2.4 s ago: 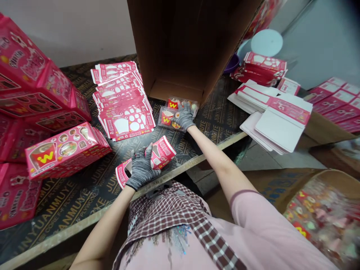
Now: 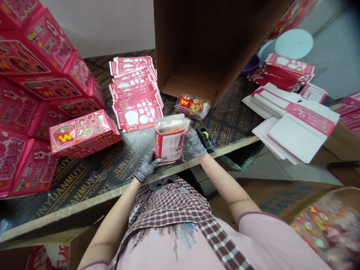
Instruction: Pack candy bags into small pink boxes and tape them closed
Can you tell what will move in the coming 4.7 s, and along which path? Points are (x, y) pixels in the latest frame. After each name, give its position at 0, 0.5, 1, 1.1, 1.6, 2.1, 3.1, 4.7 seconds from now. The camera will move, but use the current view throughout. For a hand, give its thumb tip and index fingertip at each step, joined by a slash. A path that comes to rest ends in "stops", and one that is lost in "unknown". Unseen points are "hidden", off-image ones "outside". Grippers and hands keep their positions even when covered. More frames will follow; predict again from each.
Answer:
small pink candy box: (170, 141) (167, 147) (170, 150) (170, 150) (173, 150) (176, 148) (179, 148) (169, 148)
clear candy bag: (172, 123) (166, 138) hidden hidden hidden hidden hidden hidden
right hand: (177, 130)/(171, 130) (178, 129)/(175, 123) (178, 132)/(171, 135) (180, 131)/(178, 133) (209, 141)/(203, 132) (211, 144)/(213, 145) (189, 149)/(177, 150) (180, 130)/(176, 133)

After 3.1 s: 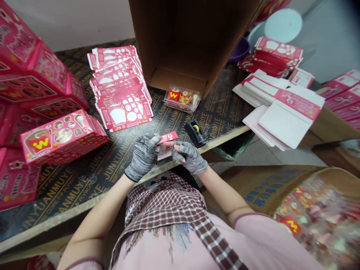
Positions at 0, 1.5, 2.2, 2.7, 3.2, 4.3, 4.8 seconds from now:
small pink candy box: (166, 146) (156, 146) (158, 151) (161, 145) (163, 145) (165, 144) (165, 149)
left hand: (158, 146)/(162, 138) (144, 139)/(144, 135) (146, 149)/(147, 148) (151, 145)/(158, 136) (155, 143)/(160, 137) (155, 149)/(162, 143) (157, 150)/(157, 142)
right hand: (175, 147)/(164, 148) (167, 126)/(163, 129) (164, 134)/(164, 137) (209, 132)/(208, 131) (207, 138)/(206, 138) (172, 146)/(166, 150) (170, 153)/(173, 145)

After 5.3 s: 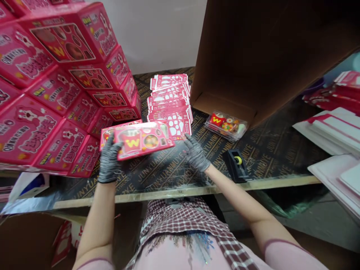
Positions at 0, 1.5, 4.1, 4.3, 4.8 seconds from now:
small pink candy box: (172, 125) (181, 152) (194, 163) (195, 163) (197, 167)
clear candy bag: (226, 124) (226, 124) (193, 151) (195, 153) hidden
right hand: (183, 149)/(180, 137) (199, 139)/(199, 124) (205, 144)/(202, 141) (208, 147)/(202, 140) (210, 149)/(207, 151)

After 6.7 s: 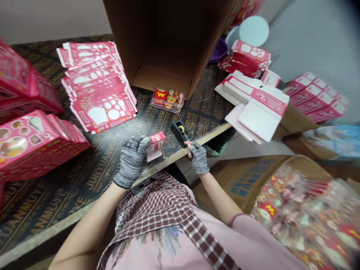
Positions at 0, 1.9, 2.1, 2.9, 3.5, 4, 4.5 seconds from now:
small pink candy box: (154, 146) (138, 150) (139, 156) (143, 158) (150, 146) stops
left hand: (144, 147)/(150, 139) (122, 143)/(124, 136) (125, 149)/(121, 145) (136, 158)/(135, 154) (140, 152)/(149, 142) (140, 149)/(148, 141) (140, 149)/(146, 138)

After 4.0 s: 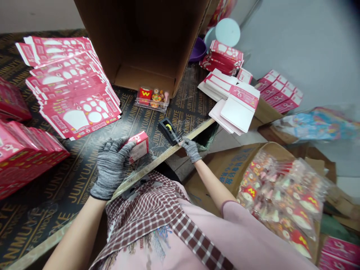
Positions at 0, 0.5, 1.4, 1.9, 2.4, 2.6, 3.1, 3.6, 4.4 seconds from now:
small pink candy box: (138, 147) (138, 148) (138, 146) (132, 153) outside outside outside outside outside
small pink candy box: (85, 116) (85, 116) (85, 116) (85, 116) (85, 116) (85, 116) (85, 116) (85, 118) (111, 149)
left hand: (127, 151)/(135, 142) (127, 151)/(133, 140) (134, 150)/(134, 144) (122, 154)/(114, 143) outside outside (6, 167)/outside (117, 171)/(118, 165) (105, 148)/(103, 143)
right hand: (179, 141)/(181, 143) (186, 136)/(184, 139) (143, 142)/(137, 154) (139, 153)/(139, 149) (125, 148)/(122, 133) (132, 150)/(128, 139) (125, 142)/(122, 132) (112, 114)/(114, 106) (134, 141)/(129, 120)

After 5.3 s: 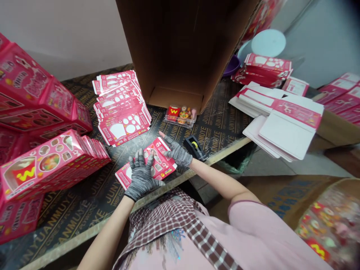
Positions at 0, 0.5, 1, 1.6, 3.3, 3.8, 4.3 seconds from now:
small pink candy box: (146, 165) (130, 182) (128, 168) (135, 195) (149, 179) (149, 158) (148, 168)
clear candy bag: (181, 115) (177, 124) (171, 136) (183, 186) (148, 162) hidden hidden
left hand: (162, 178)/(150, 153) (143, 182)/(136, 162) (144, 176)/(128, 156) (151, 194)/(154, 174) unknown

